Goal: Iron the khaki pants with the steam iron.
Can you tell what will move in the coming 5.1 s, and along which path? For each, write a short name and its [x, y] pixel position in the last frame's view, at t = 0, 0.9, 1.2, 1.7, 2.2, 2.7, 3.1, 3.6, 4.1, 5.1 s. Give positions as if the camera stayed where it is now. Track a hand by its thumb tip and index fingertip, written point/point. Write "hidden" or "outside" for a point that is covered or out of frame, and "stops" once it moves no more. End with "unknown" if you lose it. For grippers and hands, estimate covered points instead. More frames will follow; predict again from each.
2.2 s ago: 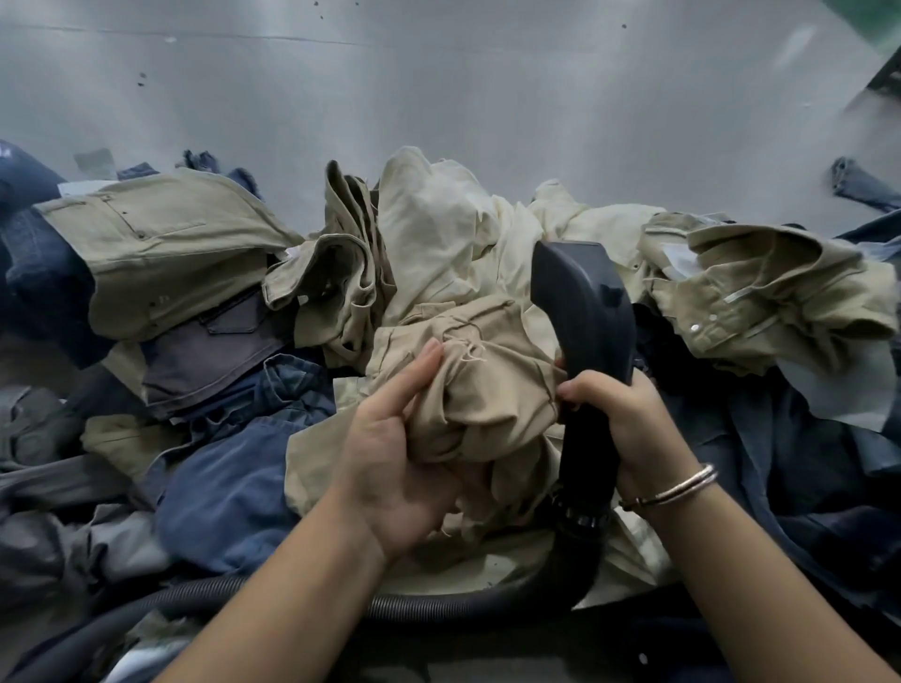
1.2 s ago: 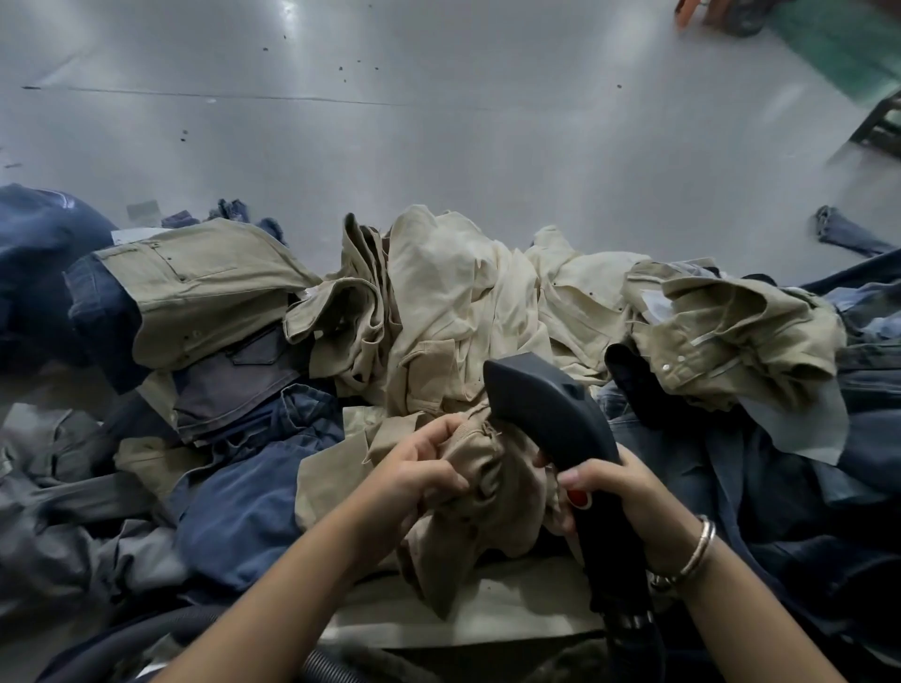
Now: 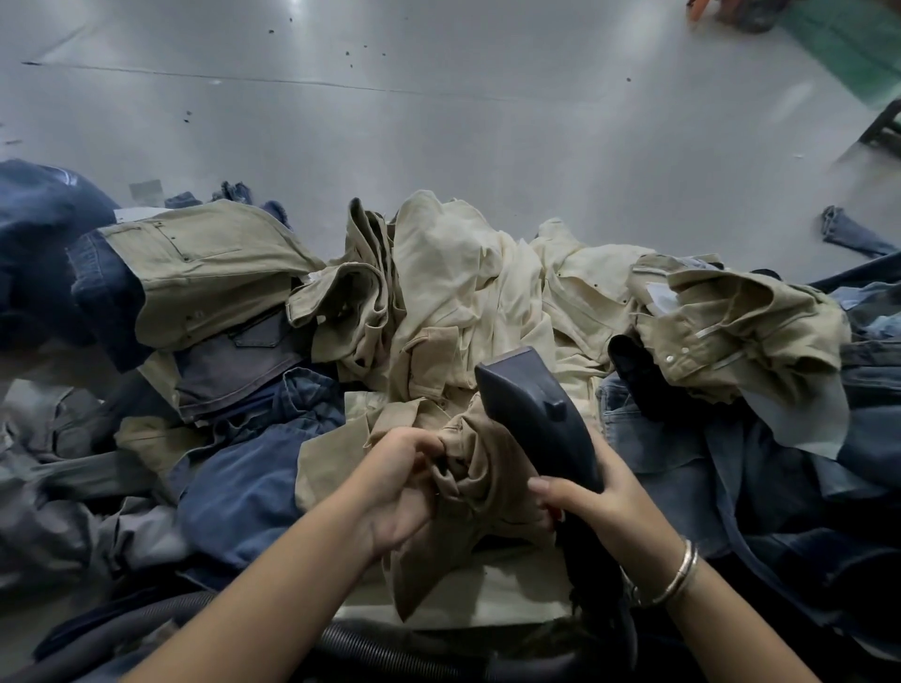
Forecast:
khaki pants: [465, 486] [452, 496] [465, 491] [455, 491] [452, 441] [465, 456] [467, 414] [424, 480] [417, 493] [437, 488]
black steam iron with hose: [560, 451] [582, 485] [569, 452] [533, 431] [547, 383] [562, 384] [533, 395] [536, 455] [515, 461] [540, 456]
left hand: [452, 455]/[478, 445] [446, 450]/[485, 423] [453, 451]/[492, 430] [487, 434]/[497, 387] [427, 386]/[451, 398] [455, 392]/[492, 394] [433, 380]/[483, 377] [374, 372]/[419, 366] [385, 388]/[435, 387] [429, 398]/[452, 378]
right hand: [526, 491]/[527, 430] [557, 529]/[547, 490] [529, 458]/[540, 443] [497, 454]/[504, 424] [504, 403]/[517, 373] [520, 405]/[531, 377] [499, 403]/[506, 388] [504, 479]/[502, 468] [477, 476]/[486, 475] [496, 459]/[513, 465]

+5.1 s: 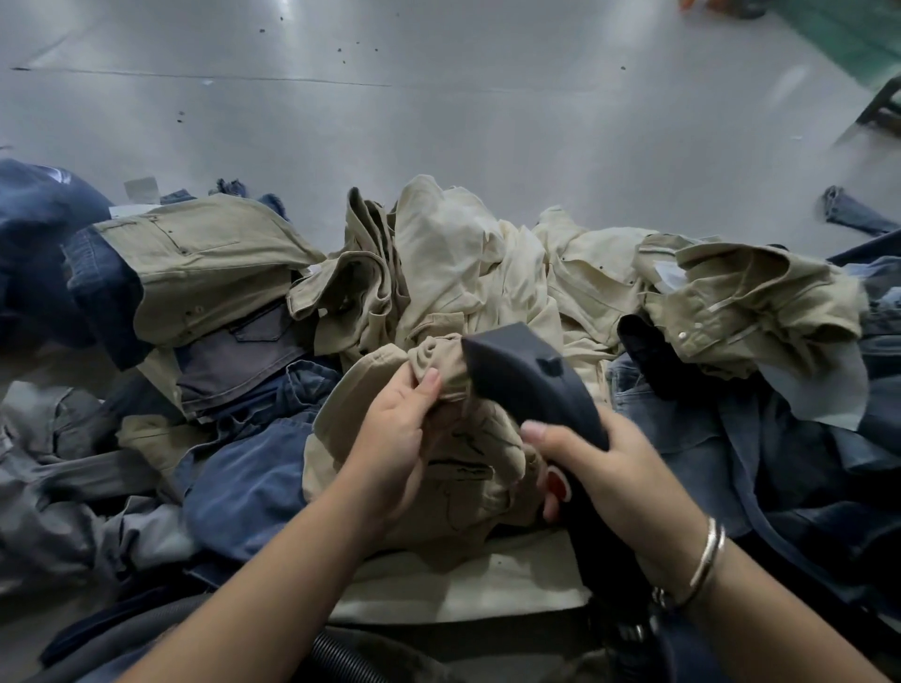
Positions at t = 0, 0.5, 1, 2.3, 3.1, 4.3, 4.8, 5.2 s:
khaki pants: [450, 465] [447, 476] [453, 453] [456, 453] [478, 457] [472, 436] [474, 435] [461, 454]
black steam iron with hose: [560, 423] [541, 441] [581, 395] [571, 410] [557, 387] [552, 366] [549, 357] [526, 397]
left hand: [439, 373]/[463, 352] [427, 369]/[443, 333] [419, 357]/[434, 322] [422, 367]/[435, 331] [493, 418]/[510, 402] [451, 364]/[497, 377] [461, 360]/[517, 371] [446, 359]/[483, 355]
right hand: [514, 428]/[532, 432] [495, 445]/[510, 454] [536, 386]/[546, 402] [527, 403]/[542, 423] [514, 405]/[528, 362] [510, 408]/[523, 336] [507, 388]/[524, 324] [481, 425]/[500, 365]

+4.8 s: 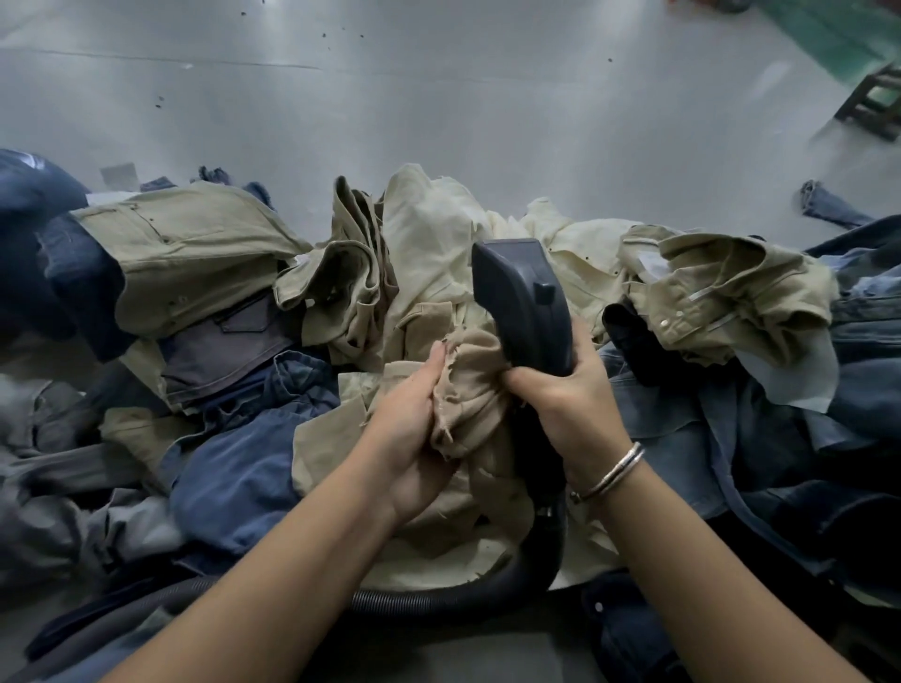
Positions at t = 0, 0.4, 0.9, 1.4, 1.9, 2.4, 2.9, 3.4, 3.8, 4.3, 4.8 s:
khaki pants: [465, 423] [452, 442] [415, 445] [429, 467] [424, 461] [451, 460] [441, 459] [429, 459] [436, 458] [437, 448] [440, 449]
black steam iron with hose: [538, 345] [515, 385] [566, 419] [540, 452] [557, 453] [573, 413] [580, 419] [560, 431] [571, 418] [567, 421] [570, 430]
left hand: [452, 349]/[507, 360] [437, 347]/[473, 344] [384, 376]/[371, 315] [426, 438]/[419, 349] [406, 452]/[431, 372] [417, 462]/[458, 378] [422, 398]/[445, 368] [409, 367]/[446, 376] [410, 370]/[435, 362] [413, 366]/[431, 348] [444, 376]/[420, 325]
right hand: [497, 376]/[514, 313] [472, 413]/[490, 354] [538, 482]/[523, 409] [515, 508]/[488, 446] [541, 517]/[513, 456] [543, 447]/[540, 422] [566, 477]/[549, 438] [541, 489]/[519, 440] [537, 454]/[532, 412] [541, 466]/[527, 421] [542, 472]/[531, 437]

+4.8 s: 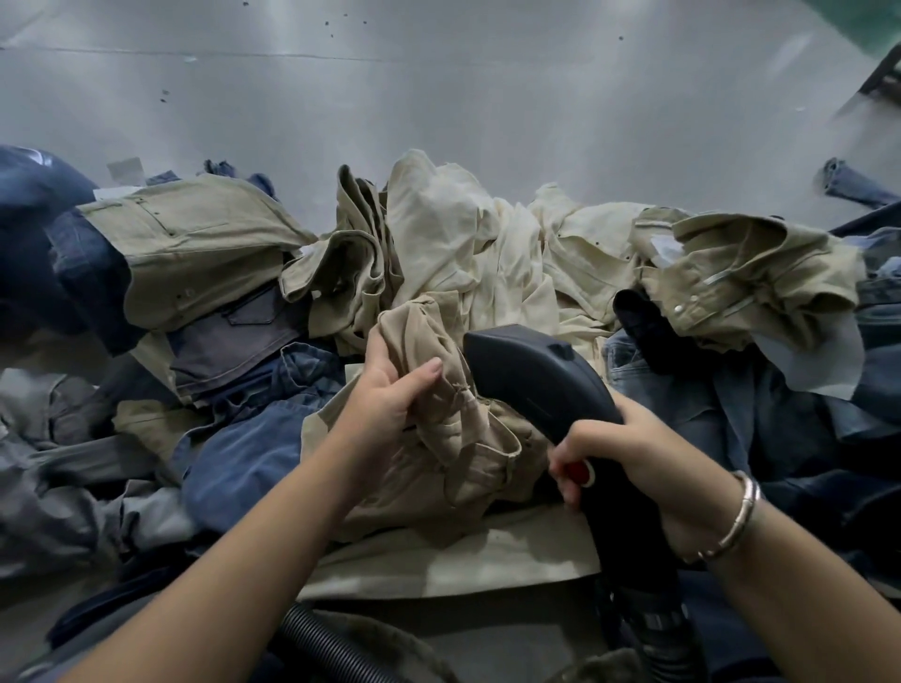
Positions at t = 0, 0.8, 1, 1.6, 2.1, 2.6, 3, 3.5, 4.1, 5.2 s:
khaki pants: [443, 437] [413, 428] [424, 440] [438, 447] [460, 413] [425, 427] [449, 408] [445, 413] [468, 398] [491, 436]
black steam iron with hose: [577, 415] [541, 450] [549, 431] [538, 434] [572, 351] [605, 325] [614, 314] [616, 391] [602, 360] [642, 290]
left hand: [447, 362]/[422, 309] [382, 321]/[370, 269] [409, 341]/[402, 287] [425, 363]/[434, 311] [421, 354]/[484, 304] [301, 362]/[298, 356] [373, 340]/[386, 299] [516, 437]/[500, 418] [547, 358]/[552, 356] [478, 341]/[522, 356]
right hand: [548, 459]/[537, 423] [528, 509]/[492, 435] [534, 484]/[507, 423] [519, 487]/[490, 430] [538, 355]/[542, 321] [570, 340]/[577, 328] [584, 341]/[592, 308] [592, 412]/[594, 393] [568, 388]/[583, 390] [600, 336]/[609, 345]

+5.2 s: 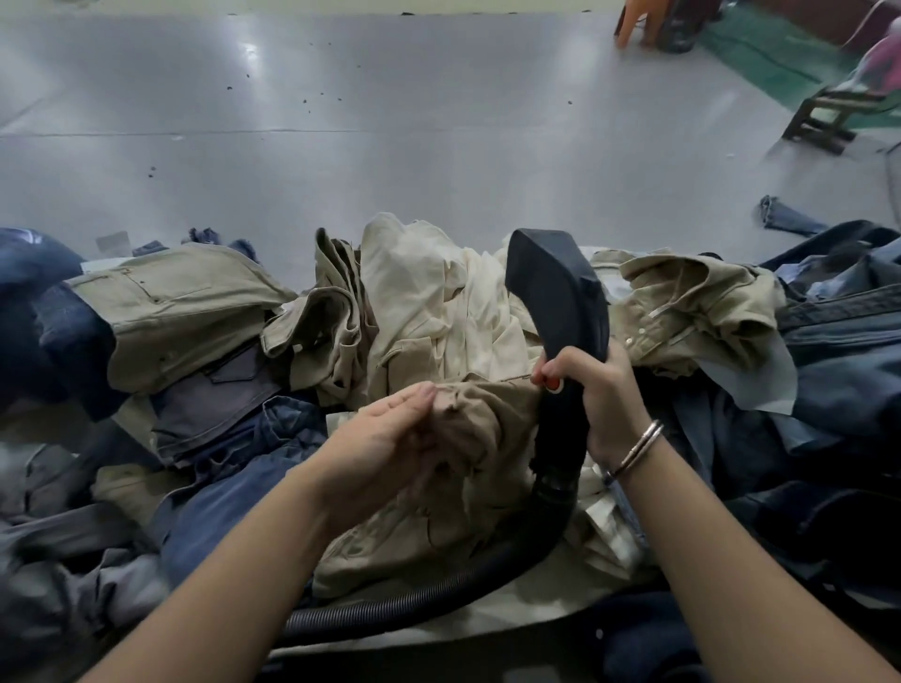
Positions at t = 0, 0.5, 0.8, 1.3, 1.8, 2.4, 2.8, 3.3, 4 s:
khaki pants: [450, 472] [460, 471] [433, 447] [440, 460] [440, 437] [394, 478] [405, 479] [409, 481] [418, 480]
black steam iron with hose: [572, 331] [530, 337] [498, 370] [496, 371] [513, 352] [515, 477] [506, 474] [526, 451] [533, 429]
left hand: [434, 385]/[474, 396] [457, 425]/[489, 432] [394, 372]/[439, 373] [443, 387]/[466, 389] [416, 373]/[469, 369] [398, 423]/[394, 363] [428, 447]/[417, 372] [408, 408]/[425, 385] [413, 419]/[431, 388]
right hand: [542, 374]/[549, 381] [500, 378]/[510, 375] [455, 409]/[469, 379] [457, 409]/[460, 373] [467, 394]/[482, 376] [510, 552]/[505, 516] [498, 545]/[493, 513] [495, 504]/[502, 494] [494, 465]/[513, 481]

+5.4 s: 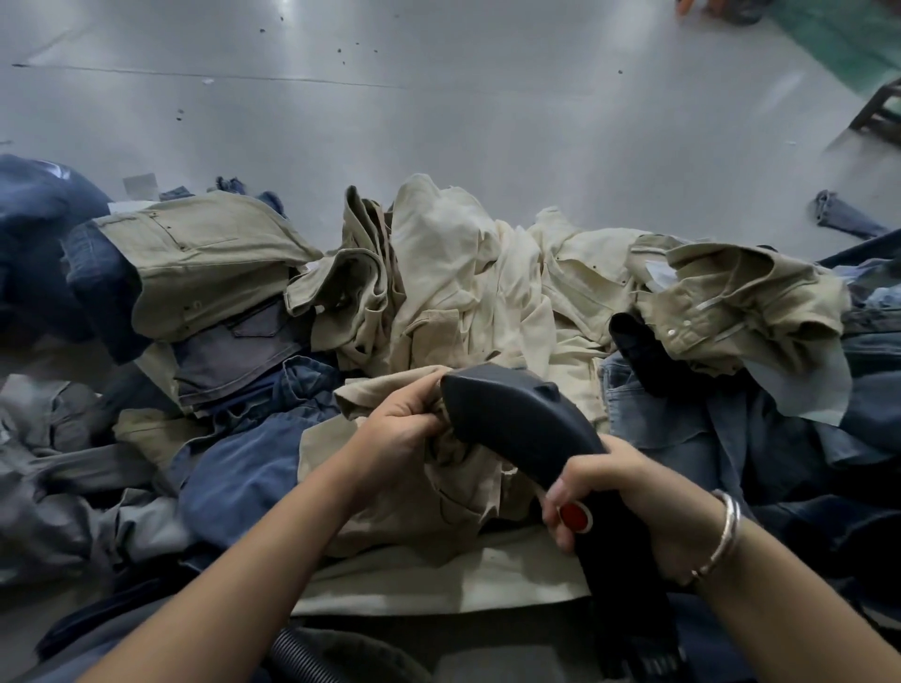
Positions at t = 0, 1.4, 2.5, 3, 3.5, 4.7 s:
khaki pants: [436, 479] [471, 443] [460, 430] [477, 429] [471, 441] [429, 400]
black steam iron with hose: [563, 451] [580, 407] [570, 400] [617, 355] [591, 365] [537, 342]
left hand: [454, 422]/[483, 381] [471, 381]/[489, 333] [441, 357]/[449, 303] [442, 372]/[460, 313] [461, 409]/[468, 373] [516, 430]/[517, 400]
right hand: [560, 510]/[551, 517] [558, 455]/[559, 454] [557, 447]/[555, 458] [574, 385]/[566, 390] [551, 384]/[572, 394] [510, 412]/[498, 364]

